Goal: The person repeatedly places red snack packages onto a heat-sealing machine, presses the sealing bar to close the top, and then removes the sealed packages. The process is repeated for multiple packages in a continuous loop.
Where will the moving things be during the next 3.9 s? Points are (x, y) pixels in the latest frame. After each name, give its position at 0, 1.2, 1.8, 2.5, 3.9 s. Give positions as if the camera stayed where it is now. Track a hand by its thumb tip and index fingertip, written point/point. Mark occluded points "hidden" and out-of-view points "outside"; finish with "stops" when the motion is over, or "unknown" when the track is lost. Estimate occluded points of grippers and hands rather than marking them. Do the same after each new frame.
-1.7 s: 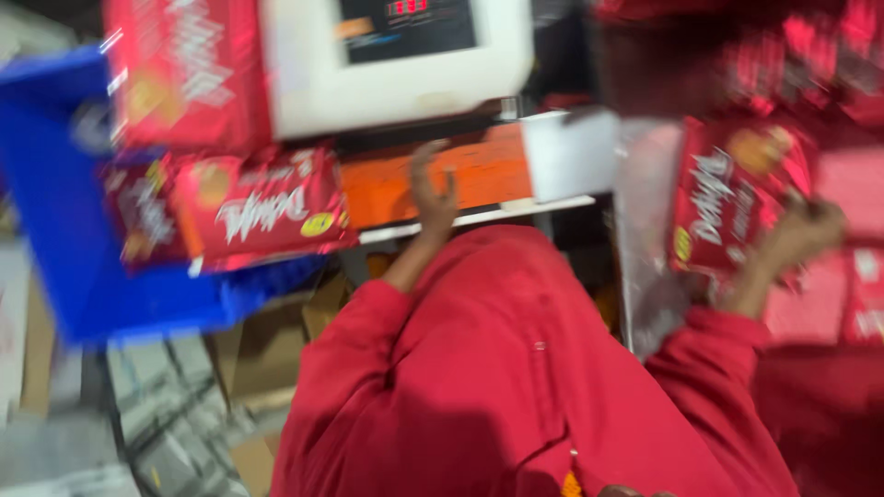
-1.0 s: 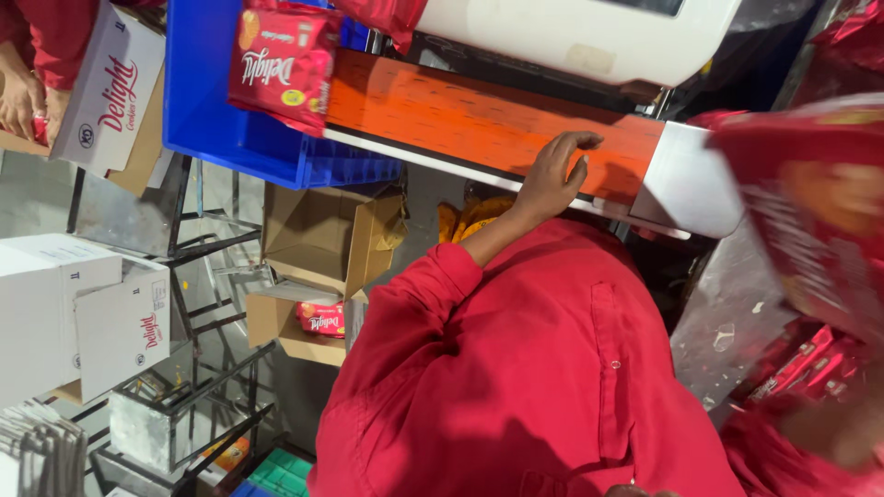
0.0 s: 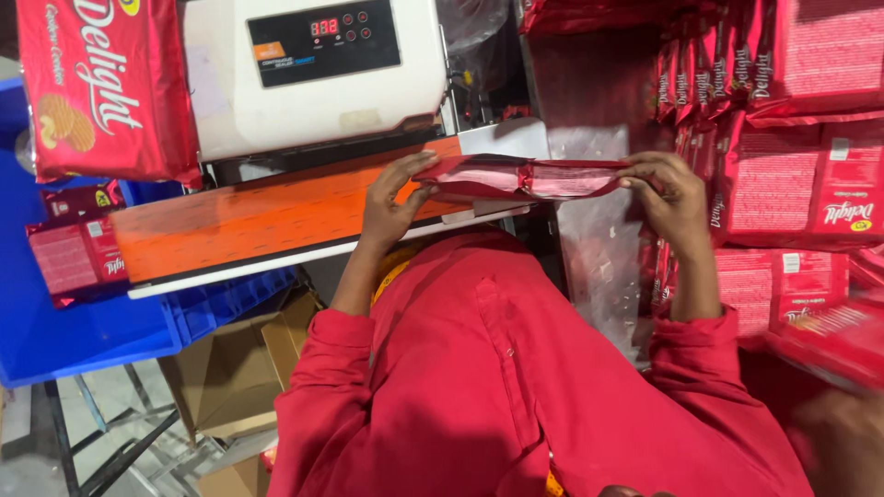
red Delight cookie package: (525, 181) (527, 183) (513, 181) (529, 168) (371, 179)
left hand: (433, 193)/(433, 161) (412, 177)/(421, 163) (445, 139)/(447, 145) (456, 120)/(464, 122) (250, 170)/(250, 162)
right hand: (623, 180)/(624, 169) (646, 163)/(643, 158) (597, 109)/(591, 103) (621, 90)/(615, 90) (452, 76)/(463, 64)

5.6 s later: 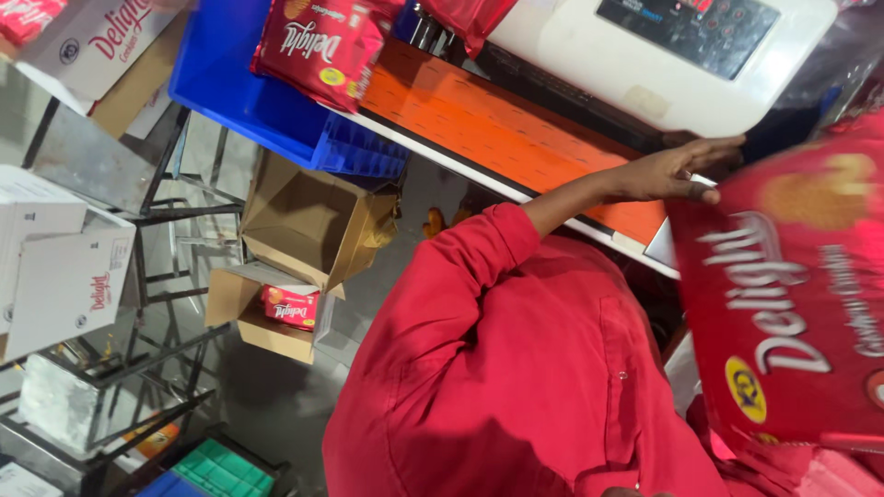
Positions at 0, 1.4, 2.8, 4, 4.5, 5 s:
red Delight cookie package: hidden (774, 255) (697, 257) (769, 258) (740, 234) (636, 197)
left hand: (727, 197)/(754, 136) (687, 178)/(691, 175) (648, 169)/(633, 174) (713, 160)/(692, 179) (664, 140)/(653, 145) (578, 96)/(566, 99)

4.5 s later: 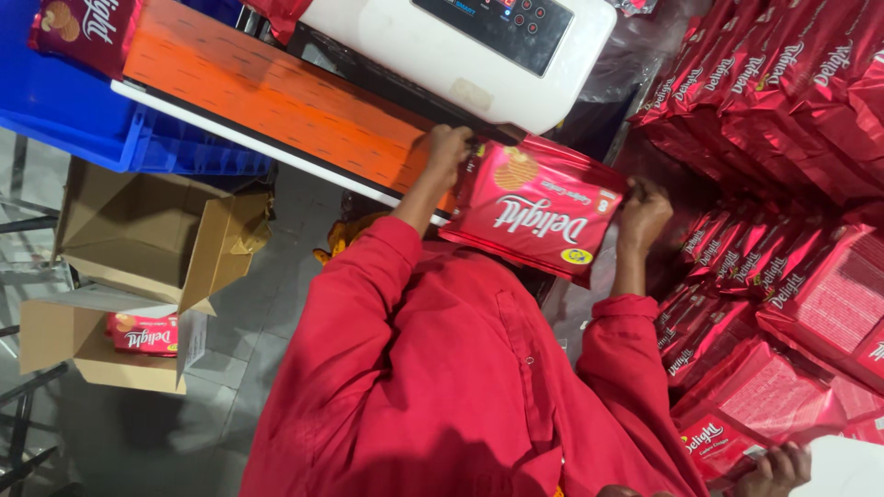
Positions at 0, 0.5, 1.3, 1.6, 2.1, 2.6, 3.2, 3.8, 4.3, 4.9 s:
red Delight cookie package: (536, 210) (454, 180) (47, 17) stops
red Delight cookie package: (280, 11) (280, 11) (280, 11) outside outside (419, 230) (523, 234) (498, 246) (492, 251) (492, 254)
left hand: (476, 125)/(466, 130) (389, 81)/(375, 83) outside outside outside (355, 217)/(363, 166) (489, 185)/(493, 176) (494, 172)/(495, 173) (485, 171)/(487, 174) (503, 174)/(501, 169)
right hand: (637, 181)/(635, 172) (564, 153)/(557, 142) (553, 186)/(567, 187) (529, 184)/(540, 187) (458, 161)/(470, 163) (466, 224)/(466, 220) (572, 230)/(571, 229) (555, 235)/(559, 234) (540, 233)/(543, 221) (542, 243)/(530, 229)

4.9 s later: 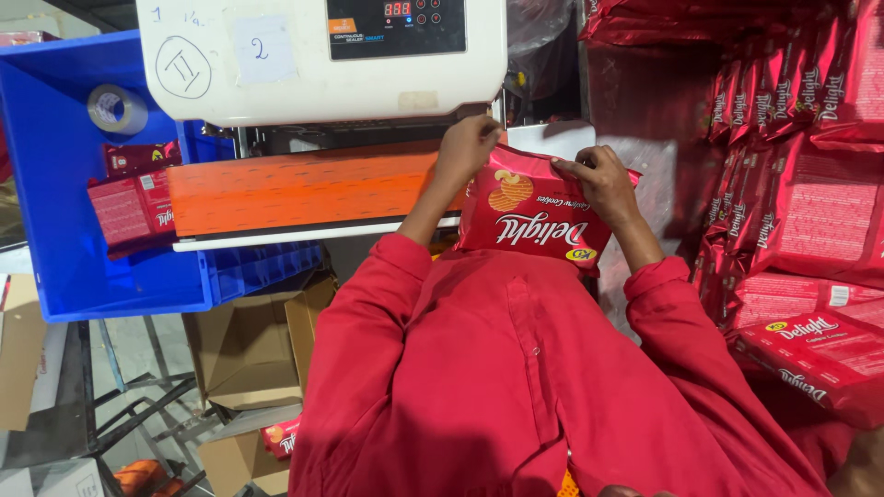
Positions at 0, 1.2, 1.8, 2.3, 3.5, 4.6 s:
left hand: (504, 130)/(501, 127) (536, 156)/(530, 153) (552, 160)/(542, 156) (551, 163)/(544, 159) (511, 156)/(510, 152) (511, 140)/(497, 154)
right hand: (576, 169)/(556, 163) (556, 159)/(555, 156) (568, 160)/(567, 156) (639, 162)/(648, 157) (559, 156)/(559, 158) (529, 153)/(532, 152)

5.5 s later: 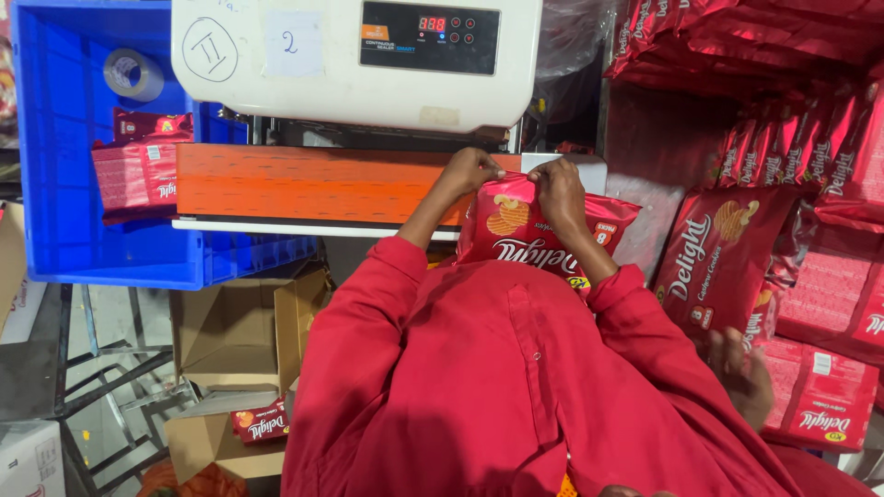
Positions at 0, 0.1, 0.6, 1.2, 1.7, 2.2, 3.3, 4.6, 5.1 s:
red Delight cookie package: (541, 232) (539, 222) (547, 198) (547, 197) (545, 197) (550, 208) (548, 187) (386, 186) (158, 191)
red Delight cookie package: (721, 262) (721, 262) (721, 262) (721, 262) (721, 262) (721, 262) (721, 262) (721, 262) (702, 261)
left hand: (508, 174)/(502, 169) (504, 163)/(494, 164) (481, 144)/(483, 154) (479, 139)/(478, 154) (480, 140)/(487, 149) (507, 147)/(503, 153) (482, 132)/(477, 152) (297, 141)/(292, 135) (396, 117)/(392, 102)
right hand: (534, 170)/(535, 173) (528, 157)/(530, 159) (533, 136)/(529, 132) (518, 128)/(524, 133) (503, 140)/(507, 144) (512, 152)/(518, 146) (510, 125)/(523, 124) (552, 139)/(557, 142) (734, 249)/(771, 259)

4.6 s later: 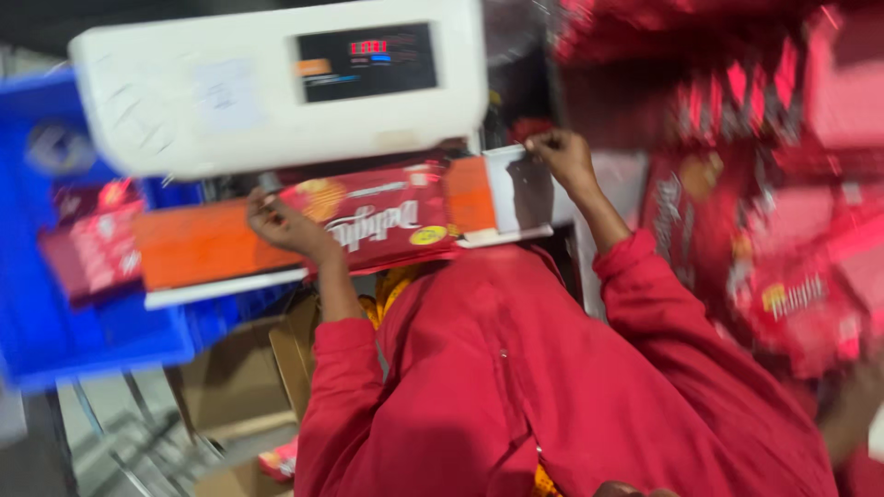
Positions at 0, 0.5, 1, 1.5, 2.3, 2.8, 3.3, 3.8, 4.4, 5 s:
red Delight cookie package: (370, 218) (140, 273) stops
red Delight cookie package: (695, 214) (690, 230) (668, 214) (647, 199) (585, 214) (587, 210) (583, 208) (544, 230) (538, 208) (568, 195)
left hand: (271, 194)/(264, 189) (367, 152)/(359, 137) (394, 181)/(392, 168) (507, 186)/(500, 161) (498, 188)/(498, 155) (479, 180)/(478, 179) (479, 169)/(485, 165) (458, 178)/(457, 176) (460, 164)/(458, 165) (487, 146)/(491, 150)
right hand: (523, 138)/(528, 140) (715, 210)/(750, 215) unknown

